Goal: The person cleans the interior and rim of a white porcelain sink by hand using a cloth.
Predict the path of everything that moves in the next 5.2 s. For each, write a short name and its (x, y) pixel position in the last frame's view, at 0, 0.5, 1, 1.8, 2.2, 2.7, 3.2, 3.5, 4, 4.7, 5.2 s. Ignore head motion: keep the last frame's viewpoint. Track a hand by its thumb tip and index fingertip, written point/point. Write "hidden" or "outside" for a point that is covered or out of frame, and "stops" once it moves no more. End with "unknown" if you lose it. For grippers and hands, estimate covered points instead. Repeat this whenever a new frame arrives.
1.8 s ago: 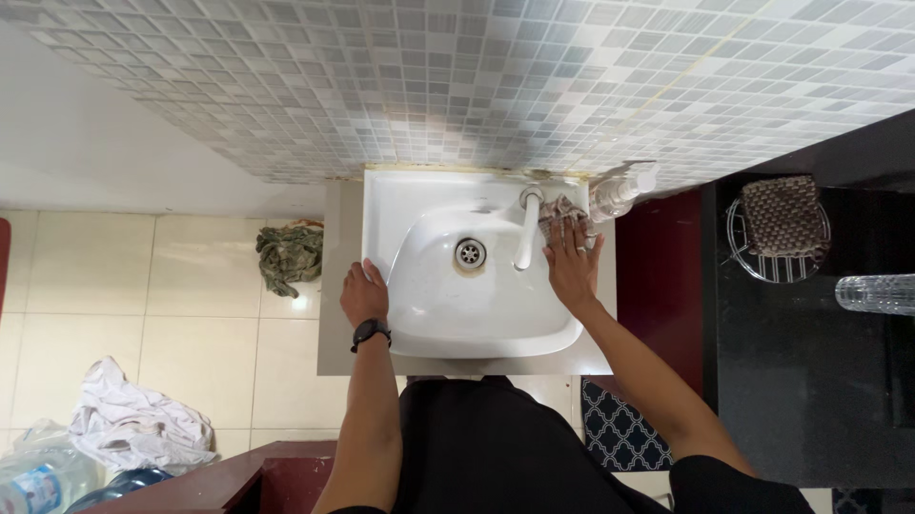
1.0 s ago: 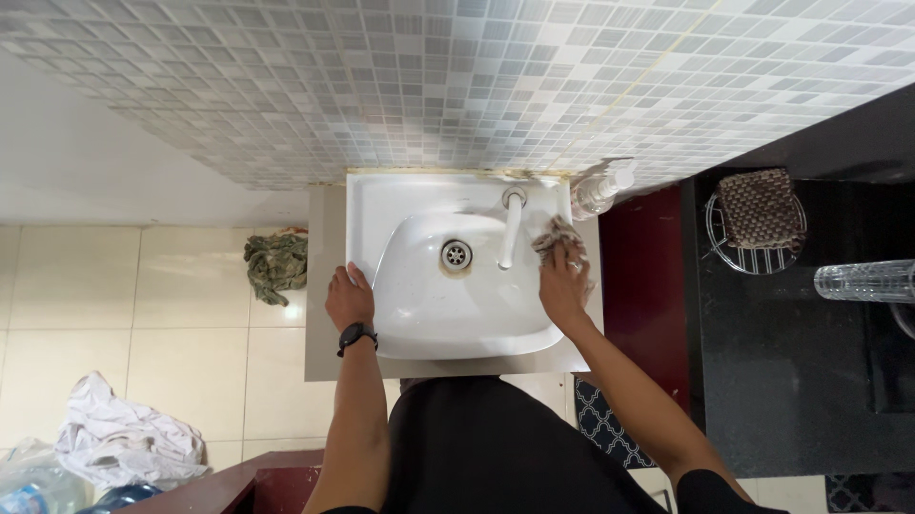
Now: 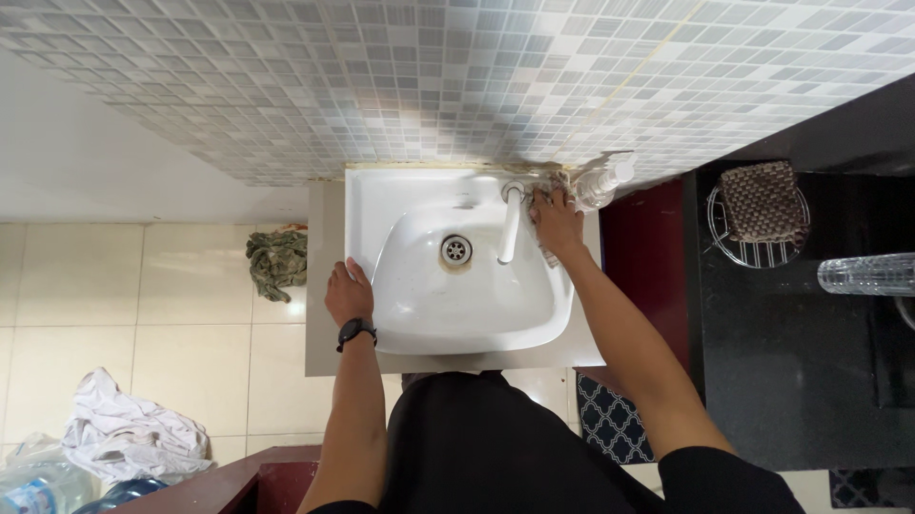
brown and white checkered cloth: (552, 191) (565, 236) (535, 222) (541, 244) (525, 280) (422, 310) (487, 266) (416, 271) (468, 222) (472, 213) (483, 179)
right hand: (534, 213)/(537, 191) (556, 262)/(555, 239) (532, 212)/(532, 186) (542, 234)/(536, 213) (532, 299)/(518, 286) (417, 323)/(400, 309) (475, 295)/(472, 254) (407, 282)/(414, 249) (464, 218)/(493, 210) (462, 218)/(493, 196) (465, 185)/(490, 168)

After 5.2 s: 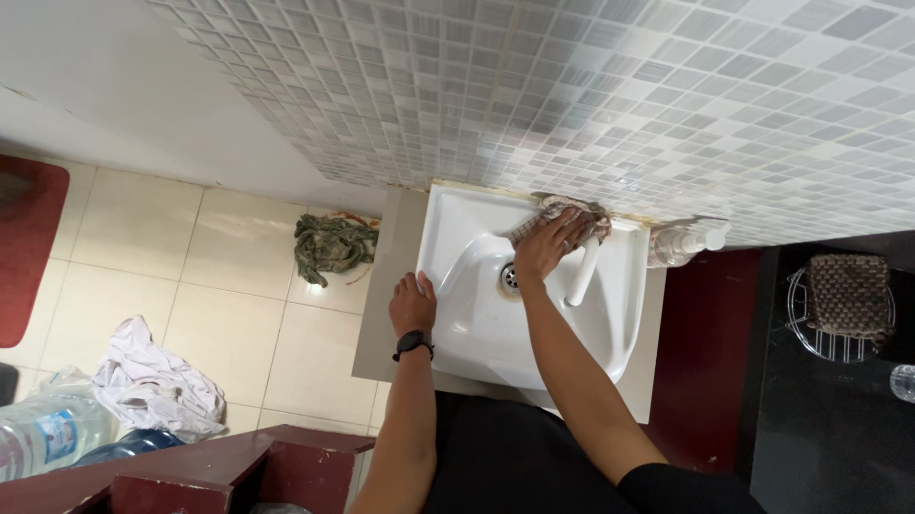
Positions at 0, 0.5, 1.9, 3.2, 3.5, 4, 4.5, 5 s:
brown and white checkered cloth: (563, 218) (451, 215) (539, 350) (626, 283) (632, 273) (565, 355) (500, 351) (487, 346)
right hand: (543, 220)/(573, 209) (436, 235)/(446, 208) (529, 362)/(523, 351) (608, 315)/(612, 286) (609, 305)/(616, 277) (553, 373)/(555, 350) (498, 367)/(499, 354) (485, 348)/(485, 332)

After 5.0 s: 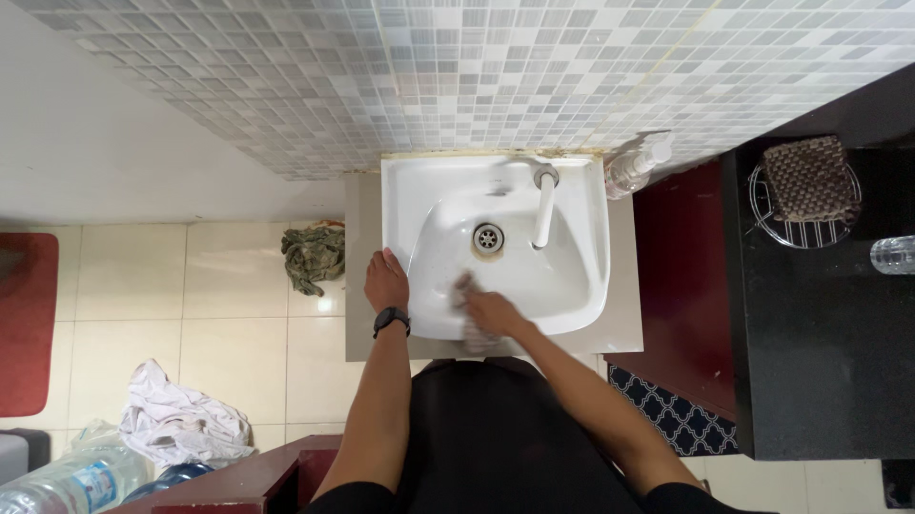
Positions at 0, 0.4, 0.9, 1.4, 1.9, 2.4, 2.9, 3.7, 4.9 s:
brown and white checkered cloth: (470, 308) (515, 315) (456, 300) (532, 293) (450, 309) (492, 263) (520, 296) (460, 296) (531, 280)
right hand: (468, 310)/(467, 296) (507, 313)/(507, 315) (445, 313)/(446, 308) (516, 298)/(511, 288) (456, 319)/(448, 310) (481, 281)/(477, 261) (512, 300)/(499, 294) (442, 324)/(453, 283) (519, 287)/(512, 259)

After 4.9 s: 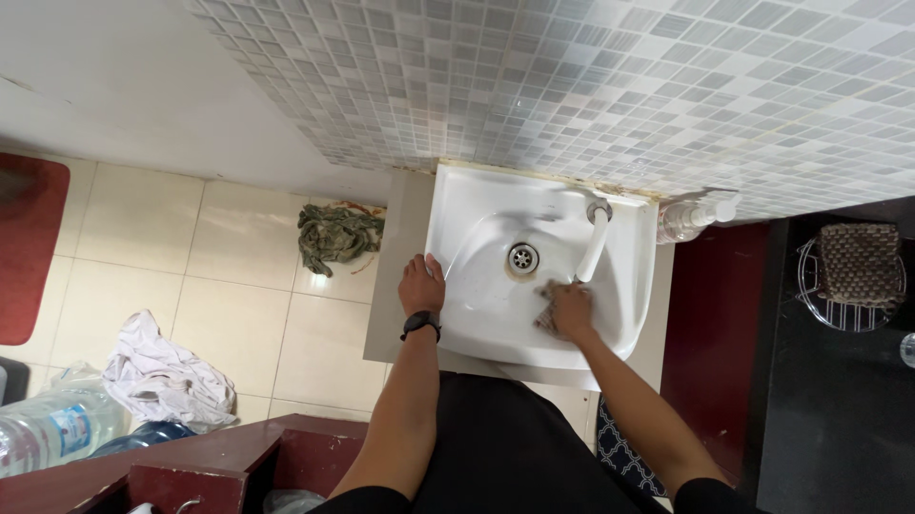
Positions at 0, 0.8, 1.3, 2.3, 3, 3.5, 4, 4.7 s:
brown and white checkered cloth: (558, 306) (517, 229) (477, 287) (473, 283) (480, 250) (486, 300) (573, 310) (575, 301)
left hand: (431, 256)/(425, 264) (430, 255)/(424, 262) (432, 256)/(427, 261) (431, 256)/(426, 264) (432, 255)/(427, 263) (432, 256)/(427, 265) (441, 254)/(425, 244) (439, 250)/(424, 248)
right hand: (544, 309)/(542, 281) (524, 216)/(527, 211) (472, 294)/(472, 266) (456, 290)/(468, 253) (485, 228)/(511, 224) (480, 314)/(476, 281) (545, 319)/(544, 301) (552, 316)/(544, 303)

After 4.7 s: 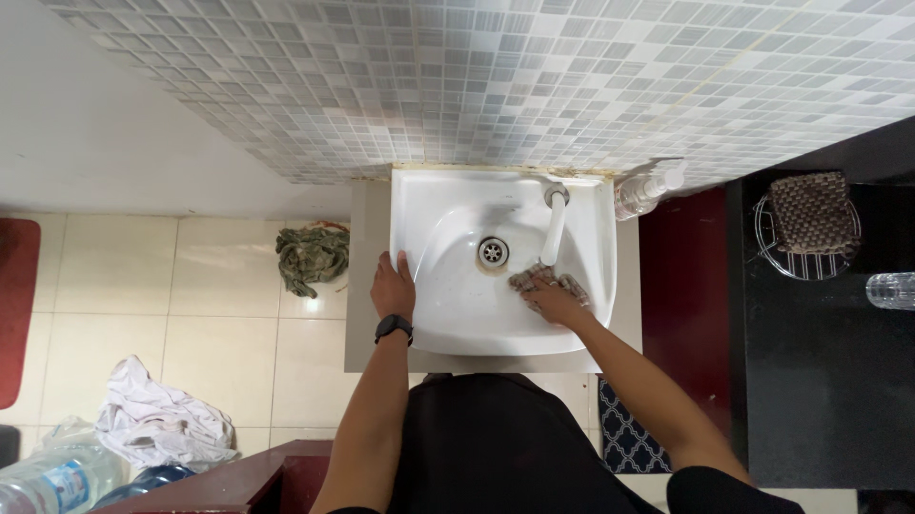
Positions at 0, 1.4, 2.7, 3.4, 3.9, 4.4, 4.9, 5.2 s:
brown and white checkered cloth: (548, 287) (508, 244) (517, 297) stops
right hand: (526, 304)/(518, 293) (503, 260)/(491, 239) (510, 313)/(497, 298) (513, 312)/(496, 302) (520, 317)/(504, 300) (514, 313)/(505, 295) stops

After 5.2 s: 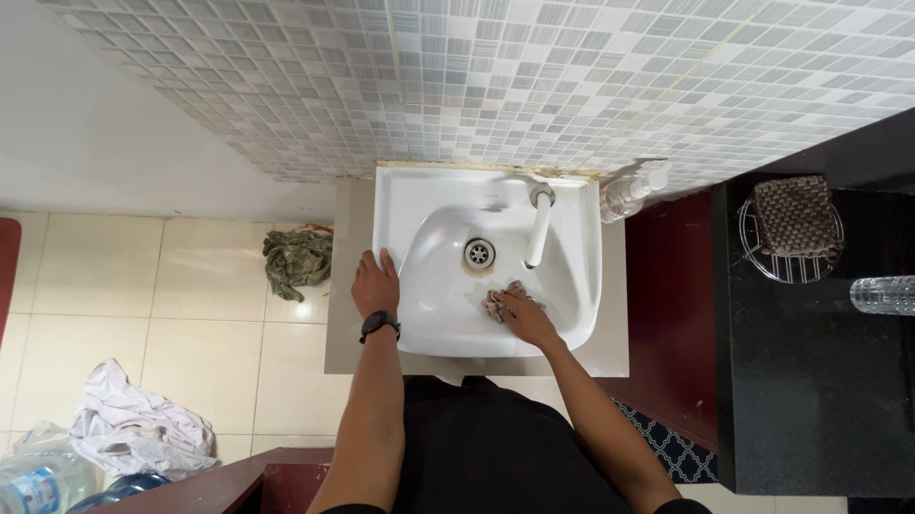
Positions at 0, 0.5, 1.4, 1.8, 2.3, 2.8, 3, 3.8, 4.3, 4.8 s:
brown and white checkered cloth: (506, 301) (521, 300) (457, 230) (421, 254) (515, 275) (455, 237) (431, 245) (469, 226) (495, 220) (416, 255)
right hand: (502, 312)/(496, 295) (506, 309)/(502, 288) (462, 214)/(455, 215) (418, 250)/(436, 232) (521, 298)/(503, 268) (458, 236)/(459, 230) (435, 241)/(437, 239) (472, 218)/(478, 214) (504, 214)/(510, 215) (416, 251)/(425, 234)

